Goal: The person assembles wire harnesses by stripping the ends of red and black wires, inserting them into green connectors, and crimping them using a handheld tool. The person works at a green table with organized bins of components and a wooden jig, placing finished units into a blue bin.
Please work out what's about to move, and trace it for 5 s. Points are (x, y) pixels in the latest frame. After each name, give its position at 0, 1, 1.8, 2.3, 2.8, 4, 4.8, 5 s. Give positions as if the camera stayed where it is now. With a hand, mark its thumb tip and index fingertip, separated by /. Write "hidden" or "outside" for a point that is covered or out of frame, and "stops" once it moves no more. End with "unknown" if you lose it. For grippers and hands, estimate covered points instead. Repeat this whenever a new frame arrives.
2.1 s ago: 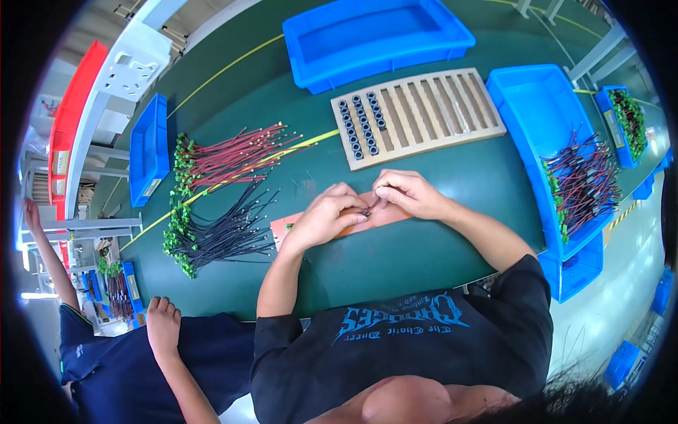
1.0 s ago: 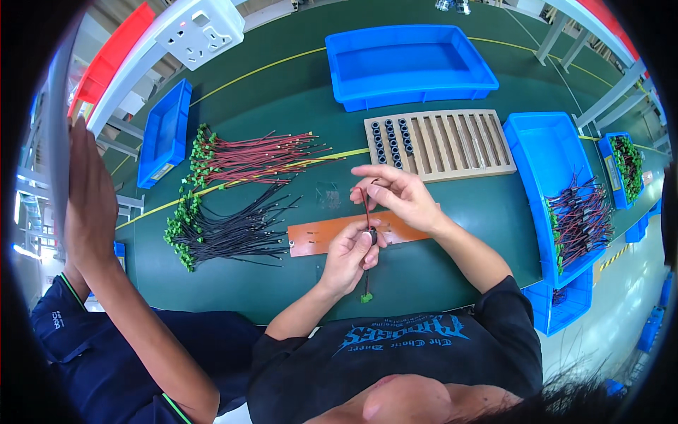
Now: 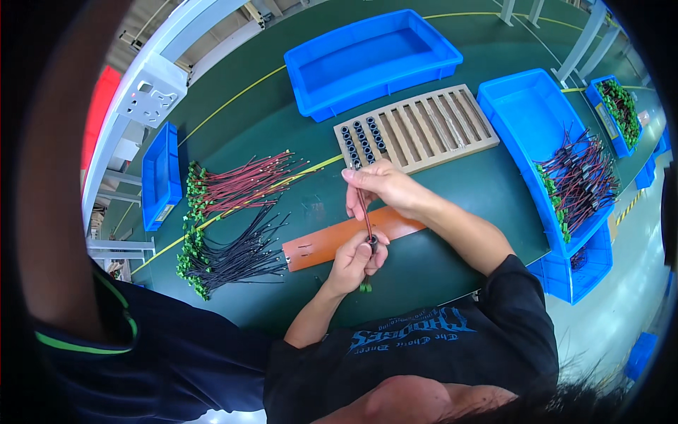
red and black wire harness with ferrite core: (372, 241) (356, 233) (357, 242) (355, 244) (360, 243) (385, 271) stops
left hand: (361, 243)/(384, 237) (353, 234)/(367, 226) (355, 234)/(369, 239) (352, 233)/(368, 238) (356, 236)/(372, 242) (399, 281)/(396, 271) (397, 280)/(403, 273) (396, 280)/(404, 269)
right hand: (348, 170)/(352, 205) (340, 209)/(337, 208) (342, 200)/(336, 201) (342, 200)/(338, 206) (345, 200)/(349, 205) (400, 210)/(420, 235) (398, 236)/(425, 250) (400, 234)/(426, 248)

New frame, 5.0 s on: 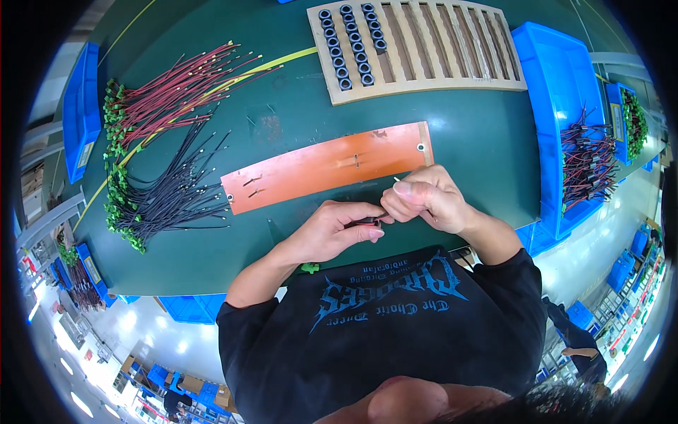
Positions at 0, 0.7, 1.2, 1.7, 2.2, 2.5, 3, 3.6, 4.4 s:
red and black wire harness with ferrite core: (369, 222) (372, 216) (368, 206) (374, 205) (367, 202) (361, 202) (353, 217) (365, 221) (366, 194)
left hand: (379, 233)/(389, 217) (376, 225)/(390, 190) (372, 212)/(383, 197) (375, 213)/(386, 203) (370, 206)/(384, 194) (367, 206)/(382, 187) (345, 193)/(354, 210) (362, 202)/(368, 220) (364, 197)/(377, 202)
right hand: (400, 184)/(430, 204) (422, 139)/(422, 182) (391, 149)/(370, 151) (385, 154)/(369, 163) (399, 134)/(374, 133) (399, 131)/(375, 138) (386, 172)/(411, 194) (387, 148)/(409, 173) (382, 151)/(364, 153)

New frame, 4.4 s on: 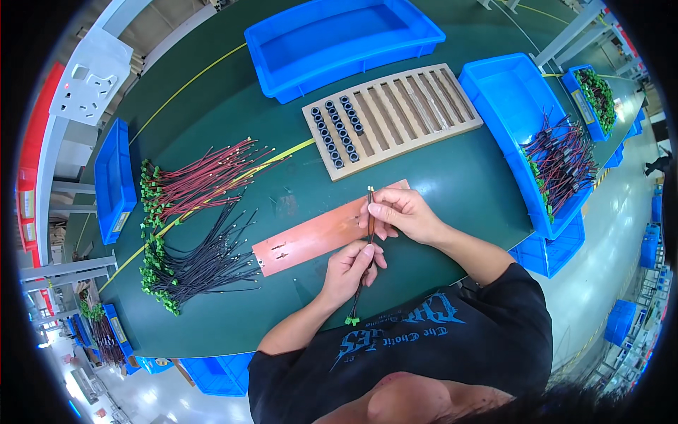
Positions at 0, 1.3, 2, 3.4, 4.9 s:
red and black wire harness with ferrite core: (369, 246) (346, 242) (370, 253) (370, 250) (365, 260)
left hand: (369, 249)/(380, 253) (339, 233)/(362, 240) (368, 251)/(386, 249) (361, 244)/(386, 236) (374, 257)/(377, 267)
right hand: (373, 208)/(361, 213) (373, 187)/(366, 208) (365, 188)/(352, 202) (369, 185)/(357, 191) (370, 207)/(392, 227)

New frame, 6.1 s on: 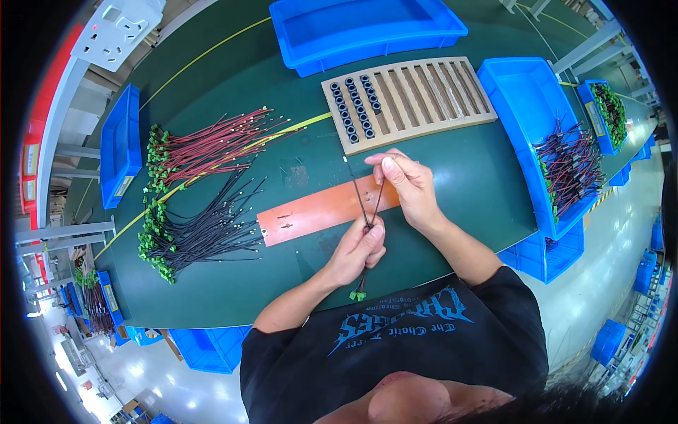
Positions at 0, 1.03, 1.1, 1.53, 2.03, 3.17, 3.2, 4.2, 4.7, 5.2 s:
red and black wire harness with ferrite core: (369, 228) (371, 223) (373, 222) (401, 182) (421, 159) (414, 154) (418, 151) (572, 159) hidden hidden
left hand: (377, 227)/(380, 233) (367, 217)/(386, 218) (368, 217)/(389, 215) (380, 226)/(399, 220) (396, 259)/(404, 247) (394, 247)/(402, 228) (393, 247)/(401, 226) (391, 243)/(397, 233) (395, 245)/(400, 236) (386, 245)/(391, 239)
right hand: (389, 162)/(370, 165) (377, 170)/(365, 179) (384, 164)/(370, 172) (403, 149)/(397, 174) (423, 128)/(414, 151) (410, 141)/(404, 132) (421, 140)/(414, 129) (585, 131)/(583, 139) (467, 102)/(468, 96) (377, 109)/(384, 99)

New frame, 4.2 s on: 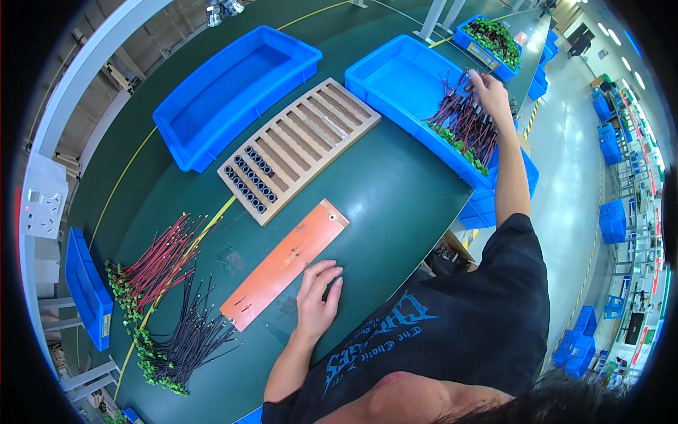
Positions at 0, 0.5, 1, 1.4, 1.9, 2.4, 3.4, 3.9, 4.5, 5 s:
red and black wire pair with green connectors: hidden hidden hidden hidden hidden hidden (82, 365) (298, 292) (311, 273) (306, 273)
black cylindrical ferrite core: (270, 173) (270, 173) (270, 173) (270, 173) (270, 173) (270, 173) (268, 159) (284, 191) (310, 237) (308, 245)
left hand: (339, 281)/(338, 270) (344, 280)/(343, 271) (334, 286)/(334, 279) (158, 300)/(154, 294) (165, 318)/(162, 307) (164, 347)/(164, 340) (108, 368)/(107, 366) (301, 300)/(312, 303) (311, 274)/(327, 272) (309, 278)/(319, 266)
right hand: (470, 74)/(474, 82) (340, 123)/(339, 116) (271, 171)/(272, 159) (269, 169)/(272, 164) (271, 168)/(273, 163) (271, 166)/(273, 161) (273, 144)/(267, 138) (296, 246)/(296, 259) (296, 246)/(279, 206) (298, 257)/(274, 225)

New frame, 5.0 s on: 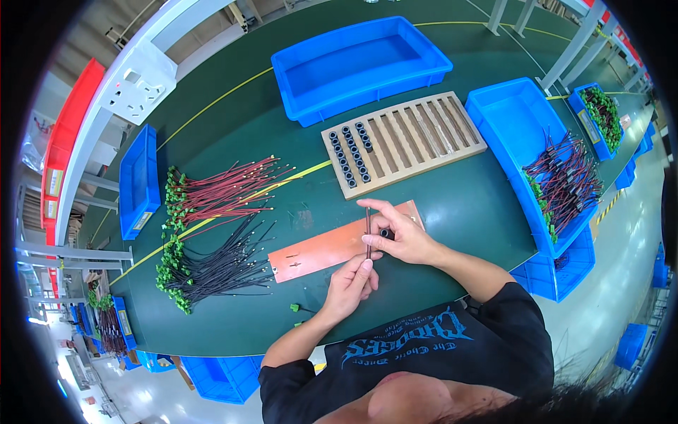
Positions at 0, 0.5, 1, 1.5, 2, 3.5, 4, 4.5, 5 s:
red and black wire pair with green connectors: (368, 258) (377, 264) (375, 267) (371, 265) (370, 260) (363, 238) (357, 246) stops
black cylindrical ferrite core: (386, 233) (396, 211) (389, 213) (376, 240) (380, 236) (333, 247) (325, 251) hidden hidden
left hand: (368, 263)/(380, 256) (375, 271)/(385, 272) (373, 272)/(384, 276) (369, 269)/(382, 268) (367, 266)/(380, 267) (298, 270)/(295, 254) (286, 262)/(284, 253) stops
right hand: (368, 240)/(360, 202) (392, 199)/(379, 193) (386, 206)/(379, 195) (371, 237)/(360, 204) (389, 214)/(370, 220) (354, 239)/(340, 244) (342, 249)/(331, 255) stops

